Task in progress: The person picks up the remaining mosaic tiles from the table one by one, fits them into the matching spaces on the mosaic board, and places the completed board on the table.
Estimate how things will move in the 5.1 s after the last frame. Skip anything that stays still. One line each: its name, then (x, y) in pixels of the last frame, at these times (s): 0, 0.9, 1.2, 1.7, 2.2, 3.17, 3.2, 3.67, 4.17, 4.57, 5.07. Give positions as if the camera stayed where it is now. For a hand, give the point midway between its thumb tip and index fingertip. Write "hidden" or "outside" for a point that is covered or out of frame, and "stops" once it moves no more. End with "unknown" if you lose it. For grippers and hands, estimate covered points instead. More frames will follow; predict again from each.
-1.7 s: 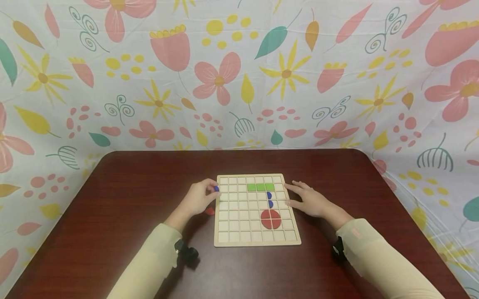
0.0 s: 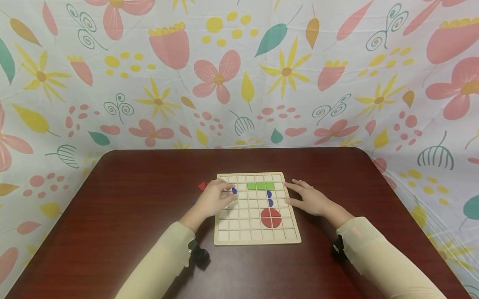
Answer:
blue semicircle tile: (234, 191) (242, 194) (244, 194) (246, 194) (247, 194) stops
left hand: (244, 191) (252, 193) (253, 193) (256, 194) stops

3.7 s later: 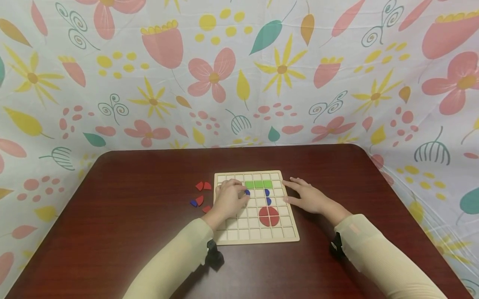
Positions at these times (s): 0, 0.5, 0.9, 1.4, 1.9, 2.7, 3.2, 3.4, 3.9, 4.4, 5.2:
left hand: (256, 192) (257, 192) (257, 191) (256, 190) (255, 190) (248, 191) (241, 191) (238, 191) (226, 193) (217, 194) (204, 201)

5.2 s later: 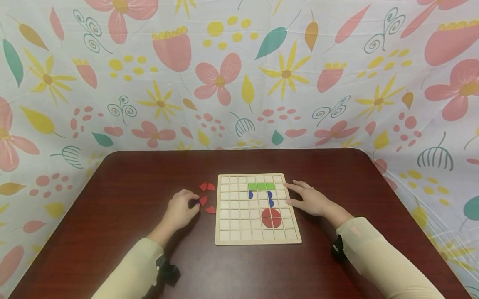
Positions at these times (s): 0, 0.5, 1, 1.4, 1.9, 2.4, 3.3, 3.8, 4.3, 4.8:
blue semicircle tile: (196, 202) (200, 203) (203, 203) (202, 199) (202, 196) (208, 196) (216, 193) (222, 193) (228, 194) (235, 197)
left hand: (208, 201) (208, 204) (210, 204) (208, 200) (211, 196) (219, 197) (224, 194) (231, 194) (237, 194) (245, 196)

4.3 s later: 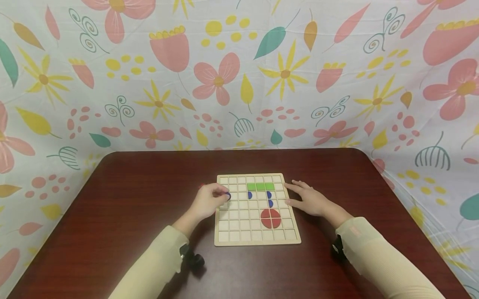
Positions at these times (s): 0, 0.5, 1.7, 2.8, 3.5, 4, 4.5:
blue semicircle tile: (228, 195) (234, 198) (248, 203) stops
left hand: (237, 195) (244, 196) (257, 200) (261, 202) stops

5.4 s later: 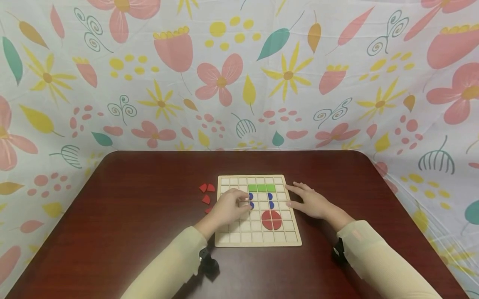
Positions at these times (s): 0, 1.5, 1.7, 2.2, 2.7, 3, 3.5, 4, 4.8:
wooden grid mosaic board: (255, 208) (254, 207) (254, 207) (252, 204) (252, 203) (250, 198) stops
left hand: (258, 202) (217, 190) (214, 193) (216, 203) (217, 208) (218, 208) (217, 211) (217, 211) (219, 205)

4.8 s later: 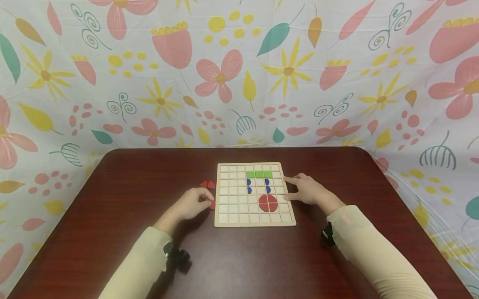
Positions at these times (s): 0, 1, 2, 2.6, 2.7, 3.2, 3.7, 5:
red quarter-circle tile: (213, 204) (217, 199) (226, 199) (231, 197) (232, 197) (238, 198) (241, 198) (245, 198)
left hand: (220, 202) (224, 195) (236, 193) (240, 193) (240, 193) (247, 195) (251, 194) (254, 194)

